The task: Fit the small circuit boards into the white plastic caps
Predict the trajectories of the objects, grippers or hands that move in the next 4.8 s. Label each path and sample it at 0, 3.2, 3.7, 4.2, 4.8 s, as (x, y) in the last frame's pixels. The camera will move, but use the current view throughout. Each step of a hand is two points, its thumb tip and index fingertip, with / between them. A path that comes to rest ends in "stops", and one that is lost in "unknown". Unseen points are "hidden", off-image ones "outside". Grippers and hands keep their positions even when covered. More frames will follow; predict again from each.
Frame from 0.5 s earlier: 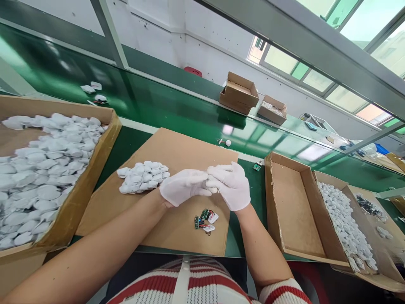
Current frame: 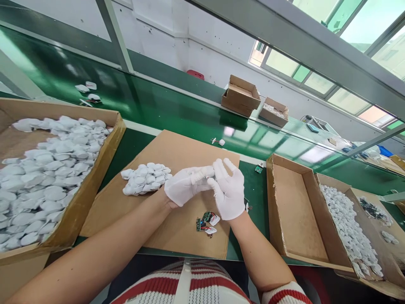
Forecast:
circuit board with white cap: (209, 177) hidden (228, 163) (229, 139) (215, 144)
right hand: (211, 180)/(211, 162) (193, 190)/(225, 164) (222, 163)/(231, 150) (227, 140)/(230, 135) (218, 163)/(215, 157)

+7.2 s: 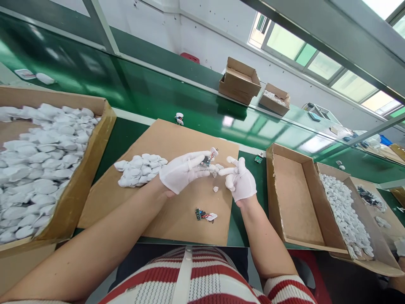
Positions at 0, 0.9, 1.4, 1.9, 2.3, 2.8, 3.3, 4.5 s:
small green wired circuit board: (208, 160) (198, 165) (199, 167) (200, 171) (207, 162) (211, 164) (217, 170) (212, 172)
white plastic cap: hidden hidden hidden hidden (229, 174) (227, 171) (221, 169) (216, 169)
left hand: (208, 156)/(213, 154) (215, 164)/(211, 170) (217, 193)/(210, 187) unknown
right hand: (240, 154)/(228, 159) (253, 157)/(204, 165) (248, 168)/(210, 191) (236, 163)/(208, 165) (227, 163)/(223, 164) (229, 162)/(227, 159) (224, 172)/(217, 162) (215, 176)/(219, 155)

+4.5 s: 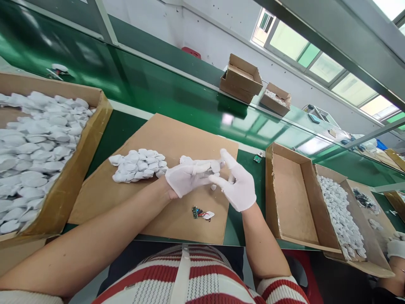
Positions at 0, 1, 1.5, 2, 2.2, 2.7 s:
right hand: (214, 174)/(219, 153) (209, 175)/(210, 154) (207, 174)/(208, 159) (208, 174)/(211, 159) (212, 172)/(215, 155) (206, 173)/(210, 157)

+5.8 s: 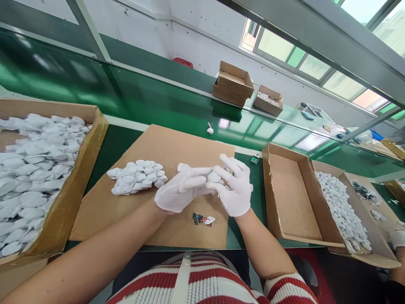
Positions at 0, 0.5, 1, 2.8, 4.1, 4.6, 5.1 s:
small green wired circuit board: (213, 177) (209, 179) (213, 177) (222, 132) (192, 128) stops
white plastic cap: (214, 177) (210, 179) (215, 178) (220, 134) (186, 129) stops
left hand: (212, 181)/(216, 179) (213, 171)/(214, 176) unknown
right hand: (207, 179)/(211, 169) (204, 177)/(208, 166) (206, 179)/(211, 165) (221, 134)/(224, 134) unknown

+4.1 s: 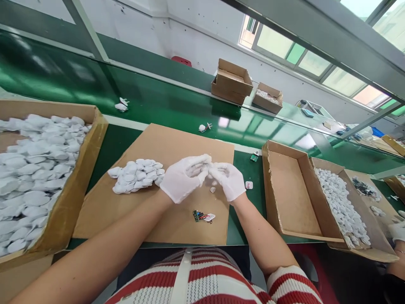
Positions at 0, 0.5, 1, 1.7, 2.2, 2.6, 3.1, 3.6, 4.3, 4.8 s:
small green wired circuit board: (199, 216) (199, 216) (199, 216) (200, 172) (205, 173) (204, 174) (196, 156) (199, 159) (212, 176) (210, 166)
left hand: (211, 173)/(207, 156) (206, 166)/(207, 161) unknown

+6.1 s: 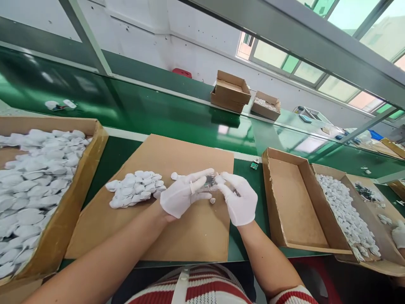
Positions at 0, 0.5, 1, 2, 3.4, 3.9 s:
small green wired circuit board: (210, 181) (207, 182) (210, 187) (208, 193) (209, 186) (207, 185)
white plastic cap: (220, 180) (211, 180) (211, 184) (210, 191) (211, 185) (207, 182)
left hand: (208, 177)/(215, 171) (208, 177)/(215, 180) (211, 185)/(214, 189) (212, 190)/(207, 200) unknown
right hand: (219, 183)/(218, 175) (210, 187)/(204, 182) unknown

